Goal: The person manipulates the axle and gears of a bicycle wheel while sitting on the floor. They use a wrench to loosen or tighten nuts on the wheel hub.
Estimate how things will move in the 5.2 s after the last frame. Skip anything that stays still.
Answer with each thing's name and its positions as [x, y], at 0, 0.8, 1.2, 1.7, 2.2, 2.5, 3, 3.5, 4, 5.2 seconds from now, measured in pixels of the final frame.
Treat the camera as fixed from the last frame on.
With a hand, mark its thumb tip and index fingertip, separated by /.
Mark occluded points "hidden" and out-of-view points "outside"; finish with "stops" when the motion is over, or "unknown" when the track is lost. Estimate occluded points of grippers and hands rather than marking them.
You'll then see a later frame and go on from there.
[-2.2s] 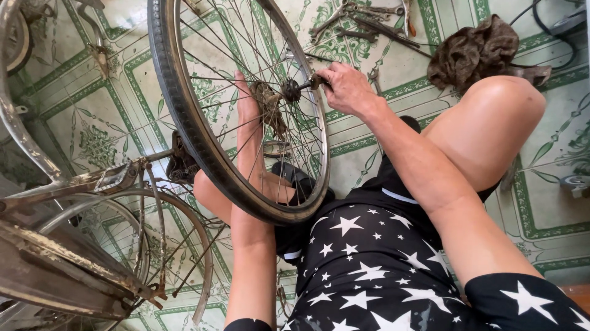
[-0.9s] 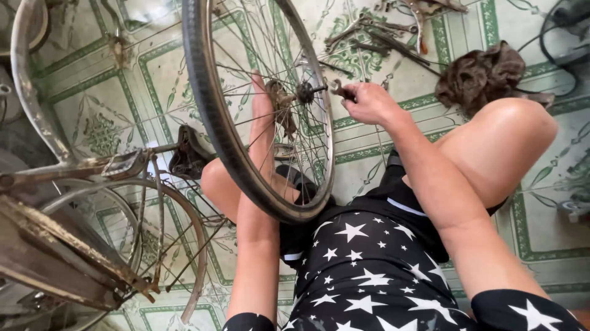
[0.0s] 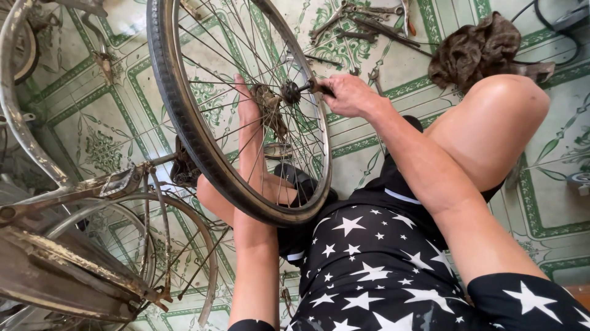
metal wrench: [323, 88] [323, 83] [320, 82] [318, 86] [323, 127] [331, 112] [326, 85] [321, 87] [325, 126] [318, 81]
right hand: [323, 98]/[317, 85] [331, 92]/[323, 80] [328, 84]/[317, 68] [322, 92]/[314, 83] [315, 115]/[316, 119] [330, 114]/[330, 112] [322, 92]/[324, 88] [318, 96]/[317, 91] [314, 108]/[317, 115] [322, 81]/[310, 66]

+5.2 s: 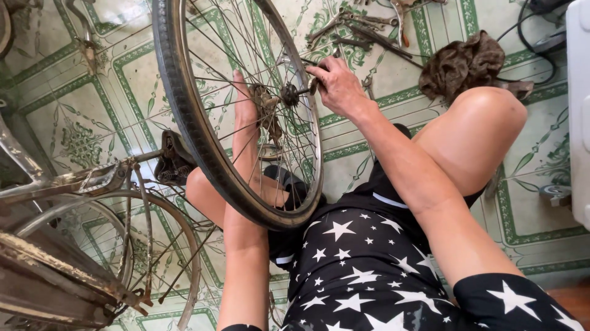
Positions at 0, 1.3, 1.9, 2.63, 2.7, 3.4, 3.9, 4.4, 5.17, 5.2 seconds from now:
bicycle wheel: [240, 99] [240, 99] [244, 101] [248, 103] [245, 109] [251, 78] [271, 94] [247, 89] [233, 90] [233, 90]
metal wrench: [316, 85] [321, 115] [325, 100] [321, 93] [317, 100] [331, 71] [342, 48] [322, 74] [311, 87] [311, 87]
rusty locking pliers: [268, 114] [268, 114] [269, 114] [271, 115] [266, 118] hidden hidden [263, 102] [259, 108] [259, 108]
left hand: [234, 73]/[263, 93] [237, 75]/[267, 87] [237, 75]/[267, 87] [240, 78]/[253, 82] [236, 82]/[244, 83] [252, 55]/[274, 66] [232, 73]/[253, 78] [222, 72]/[246, 76] [225, 71]/[250, 79] [225, 71]/[256, 81]
right hand: [319, 85]/[309, 69] [318, 112]/[319, 111] [328, 108]/[327, 105] [322, 102]/[319, 97] [320, 111]/[317, 107] unknown

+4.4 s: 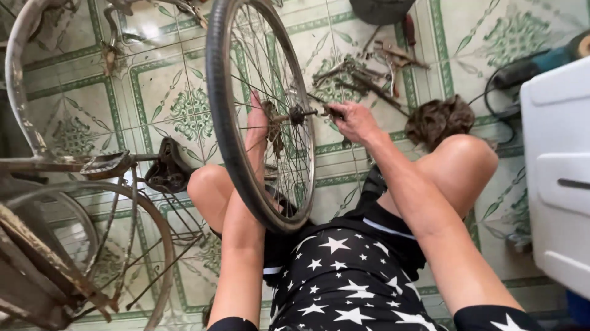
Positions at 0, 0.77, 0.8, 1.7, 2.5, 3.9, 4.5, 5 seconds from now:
bicycle wheel: [262, 114] [247, 113] [247, 113] [254, 114] stops
metal wrench: [335, 114] [323, 123] [323, 123] [329, 126] [322, 150] [327, 148] [327, 155] [328, 124]
left hand: [244, 95]/[263, 103] [247, 94]/[264, 107] [247, 93]/[268, 110] [252, 95]/[264, 101] [253, 96]/[260, 99] [254, 94]/[276, 108] [253, 94]/[275, 109] [253, 95]/[274, 113]
right hand: [334, 118]/[325, 108] [322, 130]/[316, 120] [323, 130]/[317, 120] [328, 135]/[327, 130] [317, 138]/[314, 135] [320, 138]/[317, 133] [321, 147]/[322, 150] [327, 129]/[323, 126]

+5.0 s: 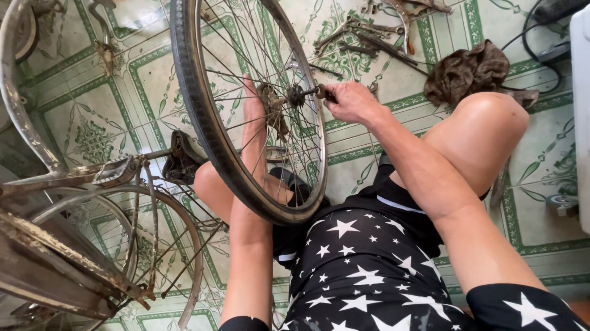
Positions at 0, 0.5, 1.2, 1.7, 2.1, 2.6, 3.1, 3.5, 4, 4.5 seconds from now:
bicycle wheel: [250, 98] [248, 99] [247, 99] [248, 100] [248, 98] [245, 98] [247, 98] [250, 100] [258, 109] [257, 106]
metal wrench: [328, 95] [329, 106] [335, 120] [327, 95] [331, 108] [326, 129] [329, 96] [326, 92] [329, 117] [333, 100]
left hand: [243, 79]/[270, 92] [242, 77]/[268, 82] [243, 81]/[244, 76] [243, 77]/[267, 87] [243, 80]/[246, 75] [241, 78]/[270, 91] [241, 76]/[269, 94] [243, 78]/[271, 94] [242, 79]/[271, 91] [246, 82]/[262, 83]
right hand: [327, 102]/[324, 97] [324, 105]/[320, 97] [330, 117]/[328, 115] [328, 101]/[323, 97] [323, 107]/[318, 101] [317, 115]/[318, 116] [329, 104]/[324, 98] [326, 97]/[321, 91] [319, 114]/[320, 112] [331, 108]/[332, 101]

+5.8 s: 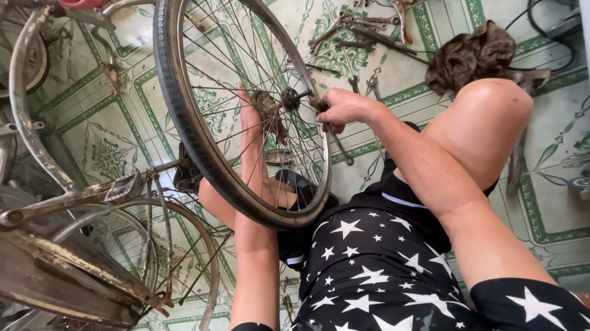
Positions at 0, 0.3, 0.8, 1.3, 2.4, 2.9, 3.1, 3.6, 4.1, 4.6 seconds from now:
bicycle wheel: [243, 104] [243, 104] [244, 103] [243, 103] [243, 102] [243, 103] [244, 102] [248, 104] [256, 105] [258, 106]
metal wrench: [331, 129] [328, 95] [321, 93] [328, 118] [316, 85] [315, 87] [324, 96] [329, 99] [321, 79] [321, 85]
rusty locking pliers: [271, 119] [271, 118] [271, 118] [271, 117] [272, 115] [272, 116] [273, 116] [274, 113] [274, 108] [275, 108]
left hand: [236, 87]/[269, 94] [236, 87]/[269, 95] [237, 87]/[268, 97] [237, 88]/[267, 98] [237, 84]/[265, 95] [237, 85]/[267, 95] [237, 86]/[267, 96] [239, 82]/[269, 95] [239, 81]/[263, 83] [241, 81]/[249, 74]
right hand: [320, 117]/[324, 121] [331, 103]/[325, 100] [323, 100]/[315, 93] [317, 112]/[318, 109] [323, 87]/[313, 73] [316, 94]/[308, 84] [324, 102]/[316, 92] [329, 105]/[326, 103] [322, 83]/[313, 72] [318, 94]/[315, 87]

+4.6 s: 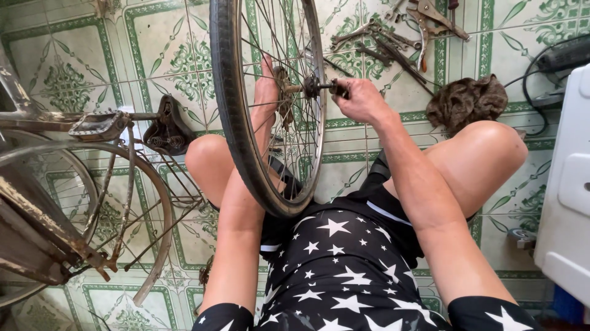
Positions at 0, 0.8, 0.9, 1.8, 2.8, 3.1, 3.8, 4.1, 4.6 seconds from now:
bicycle wheel: [268, 89] [262, 87] [261, 86] [264, 77] [268, 89] [271, 91] [280, 87] [285, 86] [262, 91]
metal wrench: [340, 90] [344, 99] [345, 94] [340, 95] [343, 91] [344, 105] [348, 108] [349, 110] [356, 99]
left hand: [262, 58]/[268, 53] [260, 60]/[272, 65] [259, 58]/[284, 71] [265, 56]/[288, 82] [267, 60]/[288, 82] [267, 61]/[290, 79] [266, 58]/[269, 52] [266, 99]/[276, 98] [260, 60]/[273, 59]
right hand: [336, 98]/[333, 91] [343, 106]/[342, 104] [344, 99]/[342, 94] [341, 104]/[335, 98] [343, 93]/[338, 83] [338, 106]/[337, 99] [341, 103]/[342, 98] [344, 98]/[346, 95] [353, 96]/[352, 84]

